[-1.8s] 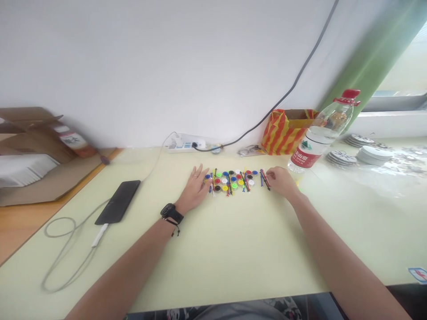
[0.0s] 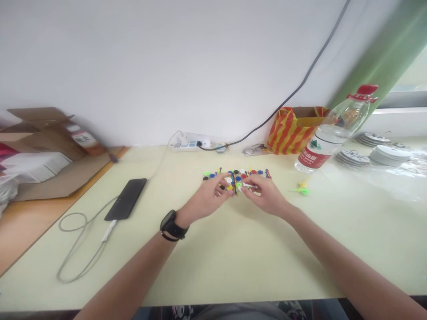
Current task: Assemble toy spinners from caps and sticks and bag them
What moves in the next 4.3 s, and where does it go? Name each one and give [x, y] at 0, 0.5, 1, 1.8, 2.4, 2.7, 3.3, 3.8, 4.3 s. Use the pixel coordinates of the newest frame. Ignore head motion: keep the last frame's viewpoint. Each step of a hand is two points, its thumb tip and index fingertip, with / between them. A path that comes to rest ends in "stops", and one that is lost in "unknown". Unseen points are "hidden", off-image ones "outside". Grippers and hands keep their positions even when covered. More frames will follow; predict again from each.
white plastic stick: [249, 186] [238, 192] [240, 193] [232, 200] [233, 202] [233, 204] [238, 203] stops
left hand: [233, 194]/[234, 178] [238, 204]/[239, 197] [231, 196]/[227, 190] [236, 203]/[239, 197] [234, 206]/[237, 199] [233, 208]/[235, 203] [237, 205]/[236, 196] [233, 199]/[232, 193] [236, 202]/[235, 195]
right hand: [243, 191]/[243, 191] [241, 195]/[233, 198] [251, 192]/[246, 195] [241, 202]/[244, 199] [241, 199]/[241, 199] [242, 200]/[242, 202] [246, 192]/[244, 184] [249, 193]/[263, 212] [239, 204]/[239, 197]

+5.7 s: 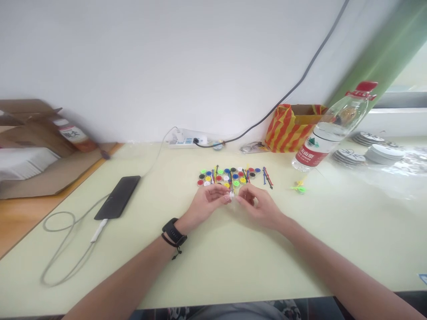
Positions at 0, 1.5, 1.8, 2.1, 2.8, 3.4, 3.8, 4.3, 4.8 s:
white plastic stick: [233, 199] [232, 200] [233, 200] [234, 196] [234, 199] [224, 209] [253, 198] [286, 186] hidden
left hand: [233, 198]/[231, 192] [233, 197]/[231, 192] [233, 198]/[231, 192] [233, 197]/[231, 192] [234, 198]/[232, 211] [222, 188]/[222, 201] [223, 190]/[222, 202] [227, 194]/[226, 206] [229, 198]/[227, 209]
right hand: [239, 199]/[242, 202] [241, 197]/[238, 199] [239, 196]/[245, 202] [239, 198]/[237, 196] [236, 203]/[240, 209] [237, 216]/[235, 219] [286, 204]/[281, 204] [291, 189]/[298, 194] [265, 180]/[268, 183]

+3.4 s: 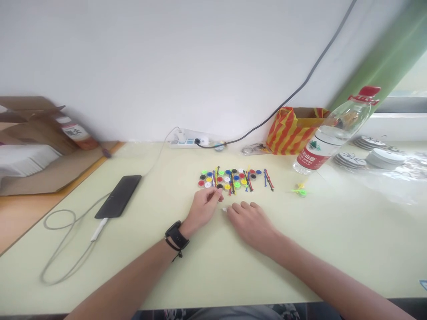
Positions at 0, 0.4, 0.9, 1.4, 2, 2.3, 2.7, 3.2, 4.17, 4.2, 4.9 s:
white plastic stick: [224, 210] [256, 198] [286, 188] hidden hidden hidden hidden hidden hidden hidden hidden
blue plastic stick: [265, 179] [265, 179] [265, 179] [265, 174] [269, 164] [266, 161] [268, 158] [269, 168] [265, 173] [265, 173] [271, 181]
blue round cap: [258, 172] [258, 172] [258, 172] [258, 172] [258, 172] [258, 172] [258, 172] [258, 172] [259, 172] [259, 172] [264, 184]
left hand: [223, 190]/[223, 202] [224, 191]/[223, 203] [228, 196]/[226, 207] [230, 199]/[228, 210] [231, 201]/[229, 212] stops
right hand: [238, 218]/[235, 221] [286, 206]/[282, 206] [291, 191]/[299, 197] [265, 182]/[268, 185] [268, 175]/[269, 178] [269, 172]/[264, 167] [267, 172]/[263, 169] [266, 168]/[262, 166] [270, 175]/[265, 174] [270, 175]/[265, 174] [275, 182]/[276, 185]

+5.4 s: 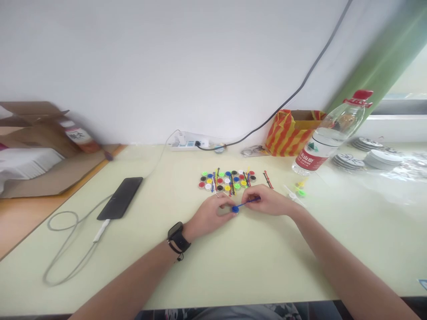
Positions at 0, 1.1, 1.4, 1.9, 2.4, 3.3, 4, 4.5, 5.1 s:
blue plastic stick: [248, 203] [227, 201] [226, 203] [235, 208] [231, 210] [237, 203] [237, 205] [237, 203] [234, 198]
blue round cap: [235, 209] [228, 200] [230, 199] [233, 209] [236, 203] [235, 200] stops
left hand: [237, 215]/[239, 208] [234, 205]/[235, 197] [237, 206]/[236, 199] [239, 214]/[237, 212] [236, 206]/[237, 202] [234, 202]/[233, 196] stops
right hand: [251, 205]/[245, 208] [234, 204]/[227, 198] [236, 204]/[234, 198] [240, 209]/[236, 203] [244, 199]/[240, 190] [240, 204]/[241, 200] [247, 196]/[260, 214] [246, 195]/[243, 203] [244, 198]/[241, 200]

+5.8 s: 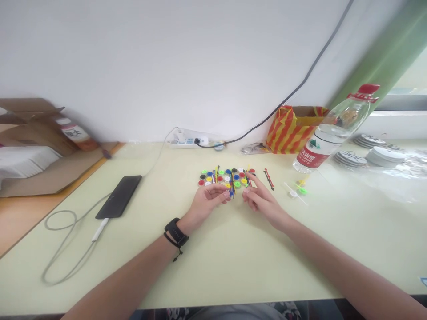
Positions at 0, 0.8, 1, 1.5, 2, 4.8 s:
blue plastic stick: [233, 189] [235, 197] [234, 198] [233, 192] [233, 190] hidden
right hand: [245, 189]/[243, 175] [249, 187]/[247, 200] [248, 187]/[247, 200] [246, 189]/[243, 200] [244, 192]/[239, 206] [270, 184]/[267, 184]

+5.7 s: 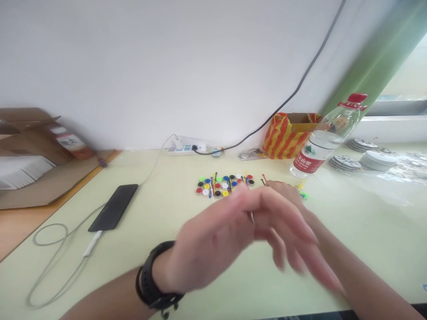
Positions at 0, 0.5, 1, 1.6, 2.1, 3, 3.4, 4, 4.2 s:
black plastic stick: [263, 181] [262, 177] [258, 182] [260, 185] [263, 185] [245, 217] [242, 217] [240, 213] [242, 211]
black round cap: [251, 182] [251, 182] [251, 182] [251, 182] [255, 184] [238, 219] [233, 219] [229, 218] [228, 218]
left hand: [262, 195]/[307, 255] [235, 217]/[233, 222] [229, 212]/[224, 218] [222, 204]/[216, 228] [214, 210]/[207, 232] [222, 205]/[205, 212] [223, 206]/[210, 217] [204, 206]/[217, 204] [210, 206]/[220, 205]

